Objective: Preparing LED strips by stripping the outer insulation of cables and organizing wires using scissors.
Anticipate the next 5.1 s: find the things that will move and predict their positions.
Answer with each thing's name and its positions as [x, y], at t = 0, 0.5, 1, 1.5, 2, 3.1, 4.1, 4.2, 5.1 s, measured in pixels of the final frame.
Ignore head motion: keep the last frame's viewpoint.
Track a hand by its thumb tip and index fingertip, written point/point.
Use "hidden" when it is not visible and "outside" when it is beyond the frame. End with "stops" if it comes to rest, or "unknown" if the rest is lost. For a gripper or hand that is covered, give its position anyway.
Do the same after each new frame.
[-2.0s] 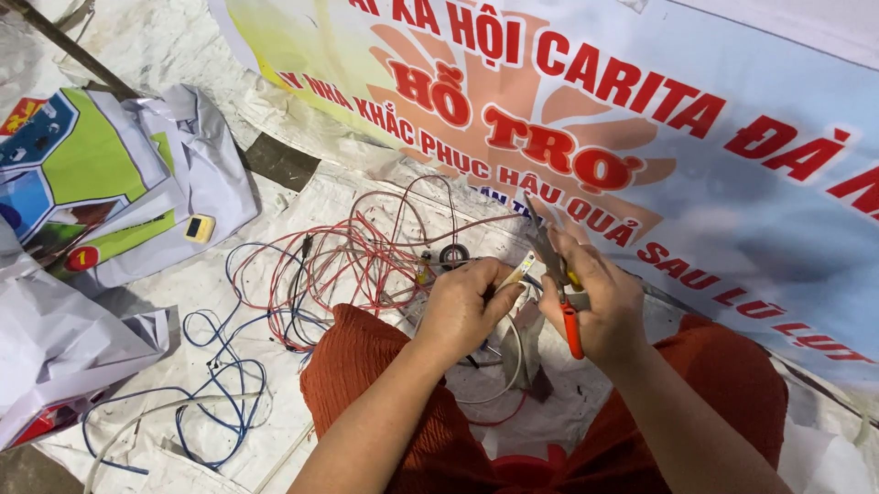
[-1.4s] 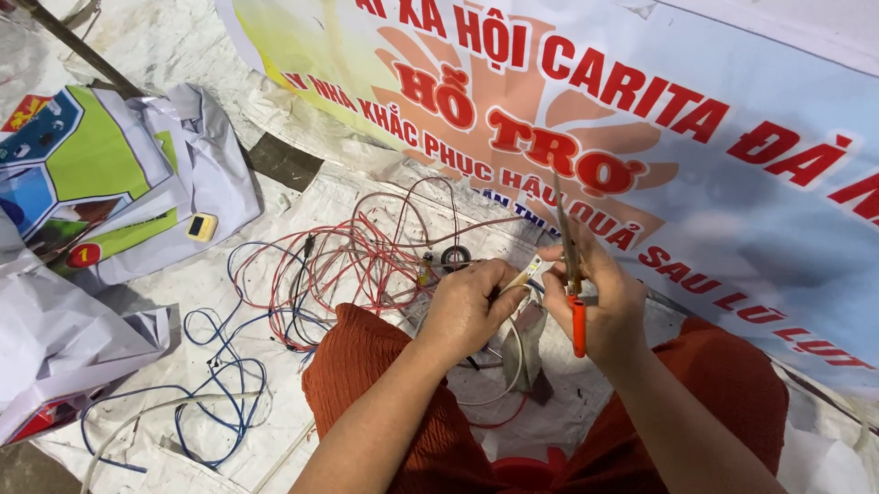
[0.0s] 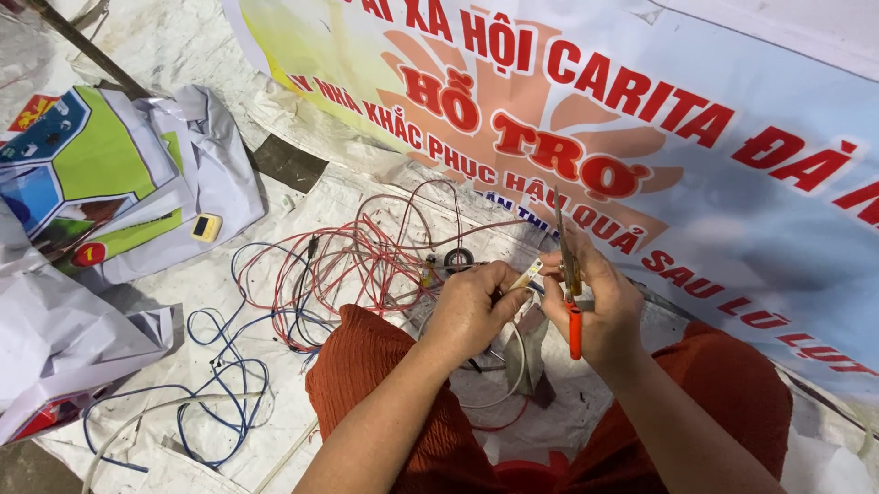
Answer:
scissors with red and yellow handles: [569, 281] [565, 279] [569, 276] [587, 265] [602, 244] [601, 245] [584, 256] [584, 254] [557, 287]
left hand: [523, 295]/[514, 292] [522, 298]/[518, 295] [523, 297]/[517, 295] [525, 294]/[519, 292] [528, 293]/[528, 281] [523, 281]/[527, 310] [519, 287]/[521, 297] [524, 285]/[522, 271] [521, 296]/[510, 289]
right hand: [553, 277]/[569, 230] [549, 275]/[565, 229] [548, 277]/[563, 229] [557, 276]/[569, 238] [559, 273]/[560, 261] [555, 287]/[569, 219] [546, 295]/[553, 231] [548, 288]/[559, 226] [531, 301]/[533, 249]

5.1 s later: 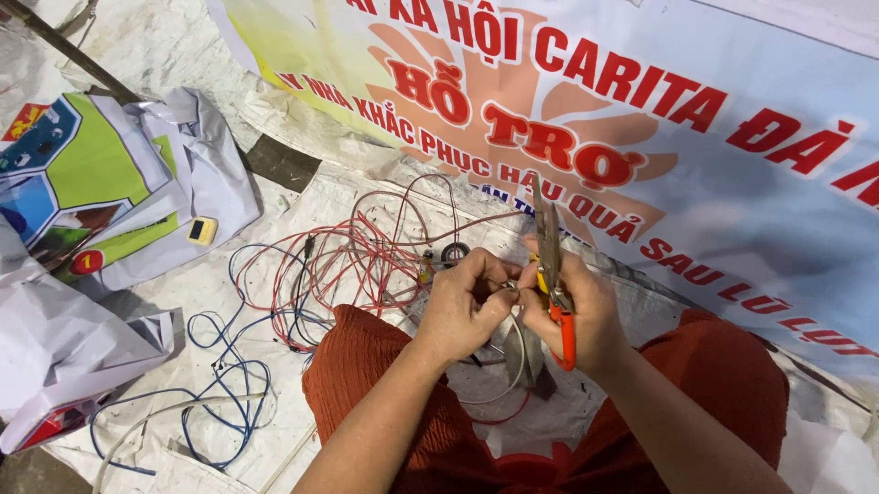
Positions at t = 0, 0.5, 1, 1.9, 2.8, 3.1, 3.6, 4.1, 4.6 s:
scissors with red and yellow handles: [554, 281] [549, 282] [553, 270] [565, 272] [594, 238] [550, 274] [539, 283] [544, 286] [545, 268]
white LED strip: [512, 287] [514, 288] [517, 282] [520, 282] [512, 247] [497, 239] [466, 227] [473, 244] [476, 256]
left hand: [517, 292]/[506, 285] [513, 293]/[507, 289] [520, 290]/[515, 281] [524, 280]/[521, 283] [506, 263]/[503, 252] [495, 256]/[486, 243] [460, 247]/[458, 237] [467, 251]/[470, 245] [466, 247]/[485, 273]
right hand: [527, 296]/[528, 244] [527, 293]/[526, 242] [530, 288]/[537, 233] [537, 283]/[557, 223] [545, 276]/[554, 249] [508, 322]/[532, 235] [534, 338]/[512, 259] [532, 331]/[518, 261] [518, 302]/[538, 234]

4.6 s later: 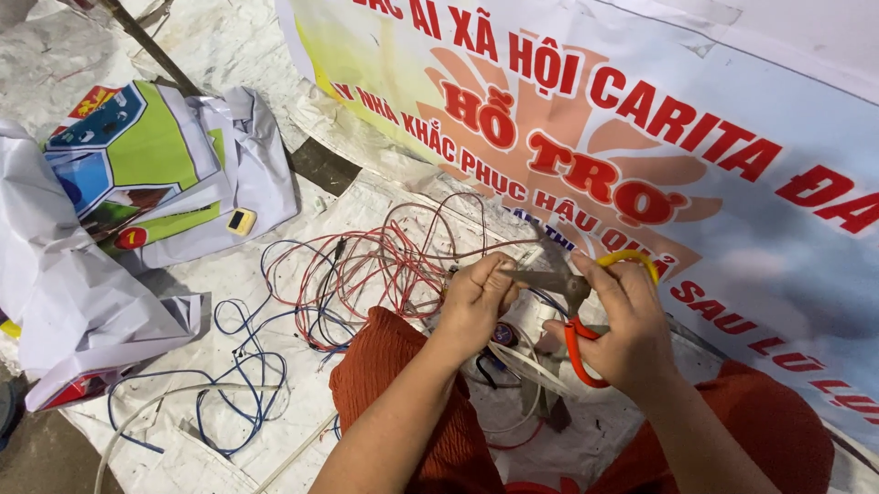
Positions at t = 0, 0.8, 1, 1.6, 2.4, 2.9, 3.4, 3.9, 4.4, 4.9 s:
scissors with red and yellow handles: [578, 290] [579, 290] [572, 294] [597, 306] [582, 310] [577, 312] [575, 316] [572, 316] [568, 323] [571, 326]
white LED strip: [514, 270] [507, 288] [507, 288] [510, 273] [503, 285] [507, 286] [511, 291] [510, 293] [508, 297] [509, 302]
left hand: [506, 260]/[521, 288] [511, 269]/[528, 293] [510, 270]/[521, 293] [503, 271]/[520, 272] [517, 309]/[506, 285] [517, 310]/[501, 281] [521, 316]/[502, 283] [513, 326]/[501, 287] [501, 337]/[499, 299] [515, 321]/[502, 306]
right hand: [547, 320]/[575, 256] [574, 303]/[585, 262] [572, 306]/[578, 267] [582, 354]/[586, 286] [564, 377]/[572, 277] [560, 365]/[576, 276] [559, 372]/[570, 278] [557, 368]/[568, 282] [556, 377]/[561, 289] [557, 377]/[562, 287]

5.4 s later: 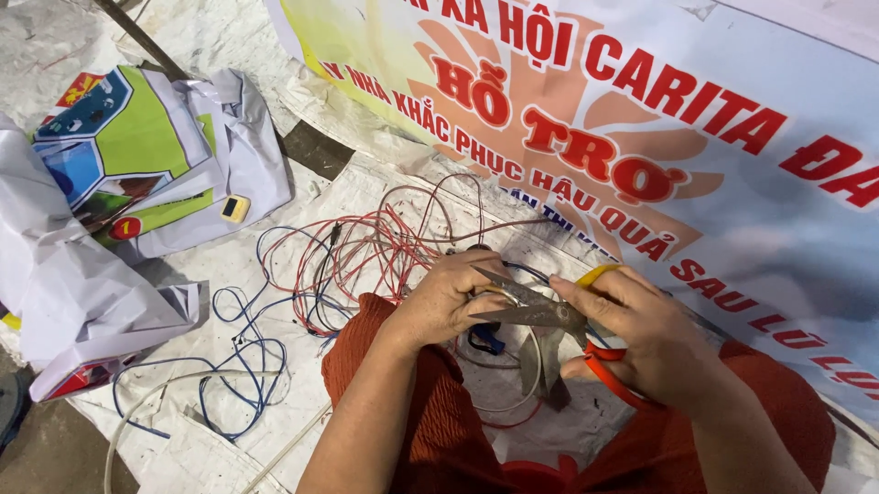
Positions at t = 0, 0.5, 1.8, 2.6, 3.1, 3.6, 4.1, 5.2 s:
scissors with red and yellow handles: [569, 316] [572, 324] [561, 319] [603, 304] [572, 288] [573, 287] [579, 285] [668, 267]
white LED strip: [503, 291] [505, 288] [507, 274] [493, 260] [507, 270] [509, 269] [493, 282] [589, 314]
left hand: [512, 310]/[504, 299] [511, 302]/[499, 307] [511, 284]/[495, 307] [493, 275]/[491, 274] [511, 287]/[509, 268] [510, 286]/[509, 273] [518, 285]/[508, 281] [567, 323]/[572, 321]
right hand: [558, 377]/[552, 284] [584, 373]/[572, 347] [563, 369]/[542, 323] [585, 351]/[580, 264] [582, 318]/[571, 255] [583, 309]/[575, 255] [579, 302]/[582, 250] [651, 316]/[623, 295]

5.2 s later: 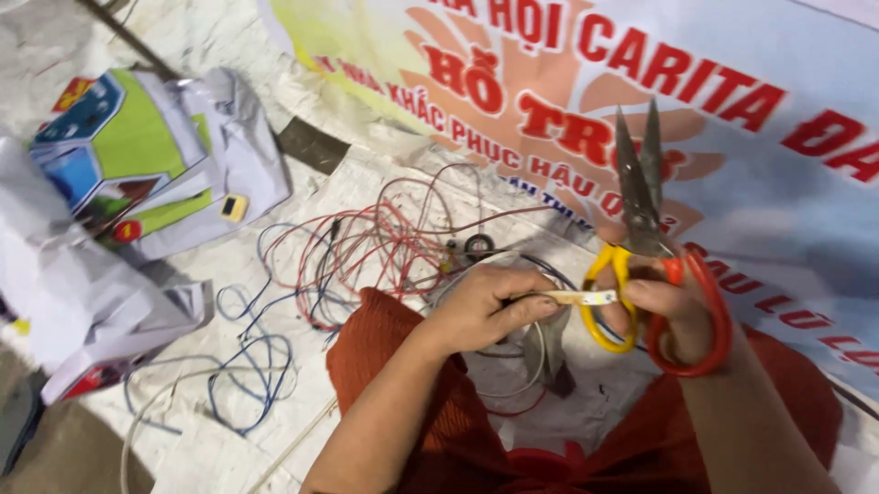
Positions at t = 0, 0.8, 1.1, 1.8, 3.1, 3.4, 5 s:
scissors with red and yellow handles: [648, 244] [619, 238] [643, 233] [556, 252] [561, 257] [561, 253] [553, 254]
white LED strip: [571, 296] [566, 273] [573, 249] [490, 241] [499, 242] [492, 233] [474, 217]
left hand: [549, 306]/[555, 304] [559, 287]/[556, 263] [544, 258]/[546, 242] [496, 241]/[513, 231] [498, 248]/[511, 237] [488, 243]/[506, 231] [481, 236]/[488, 219]
right hand: [633, 294]/[605, 275] [620, 275]/[585, 237] [617, 282]/[593, 230] [561, 294]/[564, 225] [549, 290]/[558, 228] [562, 285]/[567, 221] [563, 285]/[564, 223]

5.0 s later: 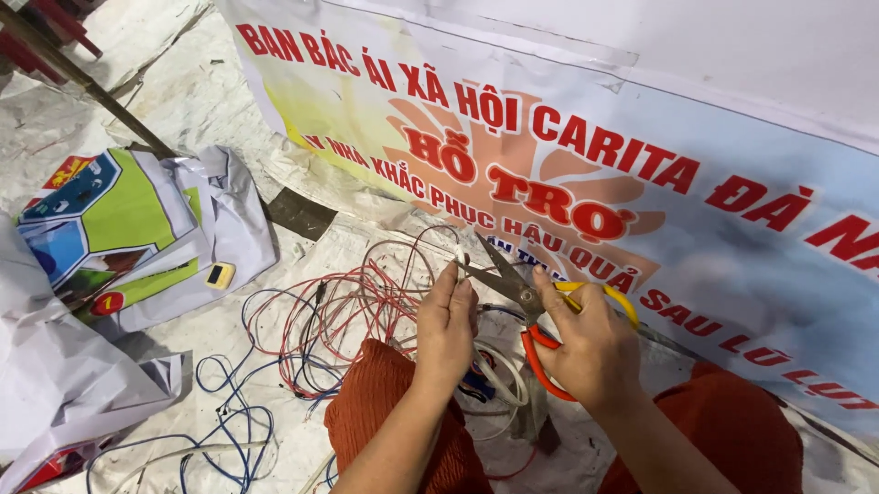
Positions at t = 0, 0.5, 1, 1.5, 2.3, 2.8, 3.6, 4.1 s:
scissors with red and yellow handles: [532, 301] [591, 236] [504, 304] [513, 298] [530, 314] [535, 318] [534, 325] [530, 331]
white LED strip: [460, 268] [491, 292] [445, 272] [463, 285] [464, 291] [478, 309] [455, 322] [450, 317]
left hand: [466, 284]/[473, 269] [511, 318]/[514, 296] [455, 291]/[463, 263] [472, 300]/[481, 294] [451, 317]/[468, 291] [455, 340]/[478, 315] [456, 353]/[473, 317] [446, 337]/[467, 315]
right hand: [542, 330]/[539, 273] [579, 260]/[598, 210] [518, 350]/[503, 299] [533, 338]/[511, 287] [541, 356]/[527, 293] [549, 364]/[535, 307] [549, 372]/[530, 313] [544, 384]/[524, 318]

